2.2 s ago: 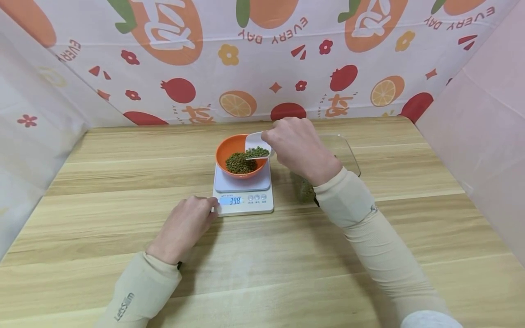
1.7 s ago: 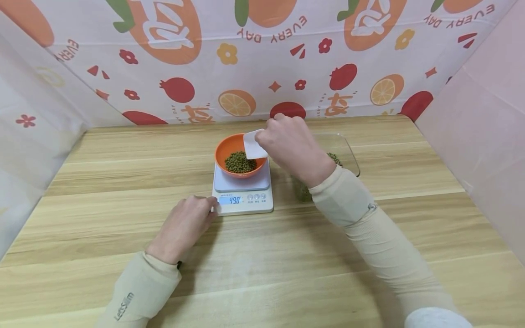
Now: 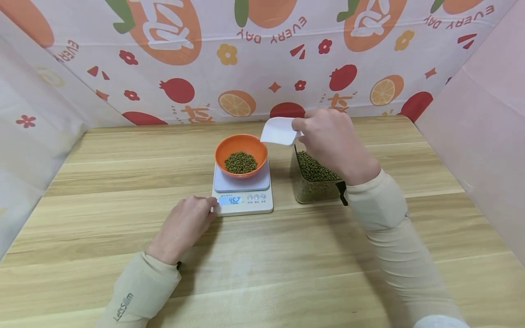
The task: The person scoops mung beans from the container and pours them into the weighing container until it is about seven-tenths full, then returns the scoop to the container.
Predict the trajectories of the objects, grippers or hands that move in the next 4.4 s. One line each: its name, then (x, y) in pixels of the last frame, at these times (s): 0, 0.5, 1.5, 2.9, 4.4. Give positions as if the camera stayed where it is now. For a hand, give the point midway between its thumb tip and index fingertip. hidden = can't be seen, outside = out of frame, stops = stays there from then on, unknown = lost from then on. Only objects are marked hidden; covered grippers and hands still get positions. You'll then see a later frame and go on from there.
white plastic scoop: (281, 132) (294, 129) (326, 130) (340, 155) (339, 168)
right hand: (284, 132) (299, 133) (334, 137) (343, 146) (337, 150)

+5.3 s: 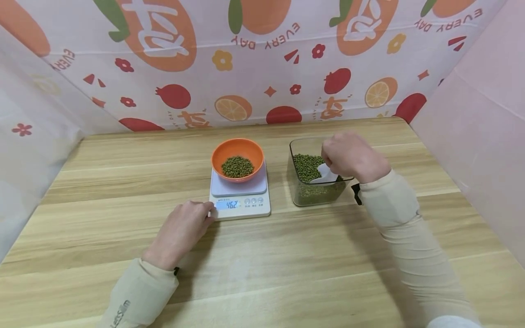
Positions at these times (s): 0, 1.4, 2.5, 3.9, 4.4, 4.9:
white plastic scoop: (326, 174) (319, 176) (315, 180) (319, 176) (318, 173) (318, 170)
left hand: (198, 218) (195, 220) (188, 228) stops
right hand: (326, 163) (317, 171) (313, 179) (320, 176) (320, 176) (327, 175)

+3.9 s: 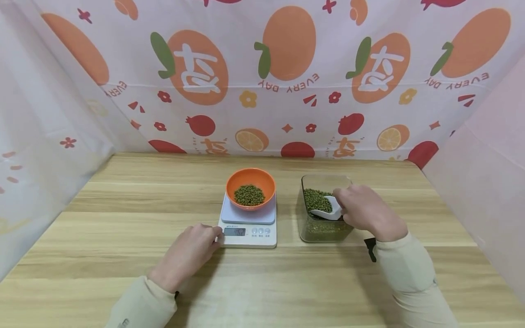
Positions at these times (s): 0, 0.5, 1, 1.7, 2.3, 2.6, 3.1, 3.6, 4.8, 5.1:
white plastic scoop: (330, 208) (329, 205) (330, 202) (332, 195) (334, 182) (337, 184) (341, 192) (306, 181) (267, 184) (266, 184)
right hand: (331, 208) (331, 209) (337, 208) (340, 204) (342, 199) (346, 202) (350, 211) (316, 196) (271, 188) (270, 187)

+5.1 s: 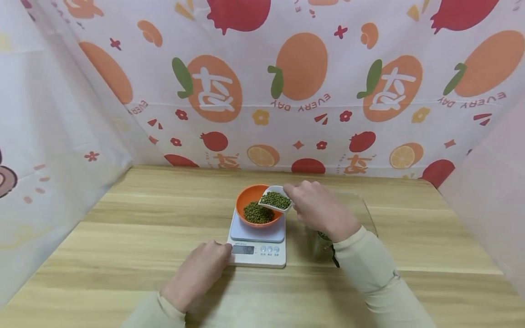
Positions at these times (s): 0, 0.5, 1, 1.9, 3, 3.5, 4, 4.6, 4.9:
white plastic scoop: (277, 200) (279, 201) (280, 201) (277, 200) (282, 191) (312, 179) (337, 185) (348, 209) (345, 214)
right hand: (281, 202) (280, 202) (282, 199) (277, 197) (286, 191) (318, 189) (346, 196) (355, 214) (352, 218)

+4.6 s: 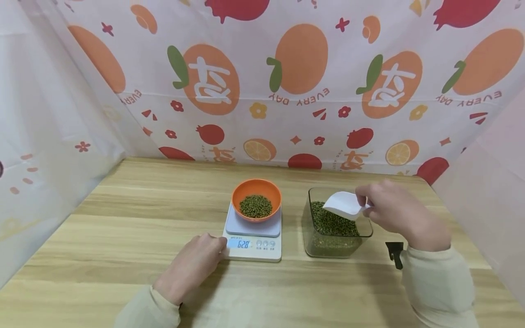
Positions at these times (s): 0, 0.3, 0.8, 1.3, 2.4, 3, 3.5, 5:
white plastic scoop: (345, 206) (341, 211) (337, 217) (339, 220) (326, 218) (326, 218) (327, 216) (337, 201)
right hand: (352, 211) (348, 214) (344, 219) (345, 220) (327, 220) (328, 221) (326, 220) (344, 213)

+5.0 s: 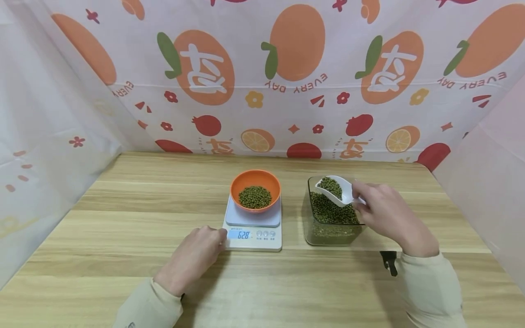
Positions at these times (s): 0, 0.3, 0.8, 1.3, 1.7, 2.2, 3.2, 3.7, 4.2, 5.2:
white plastic scoop: (336, 190) (337, 188) (337, 180) (312, 167) (285, 167) (274, 181) (268, 179) (262, 176) (265, 173) (315, 160)
right hand: (343, 203) (342, 202) (342, 197) (320, 181) (293, 177) (276, 181) (264, 181) (263, 180) (267, 177) (323, 171)

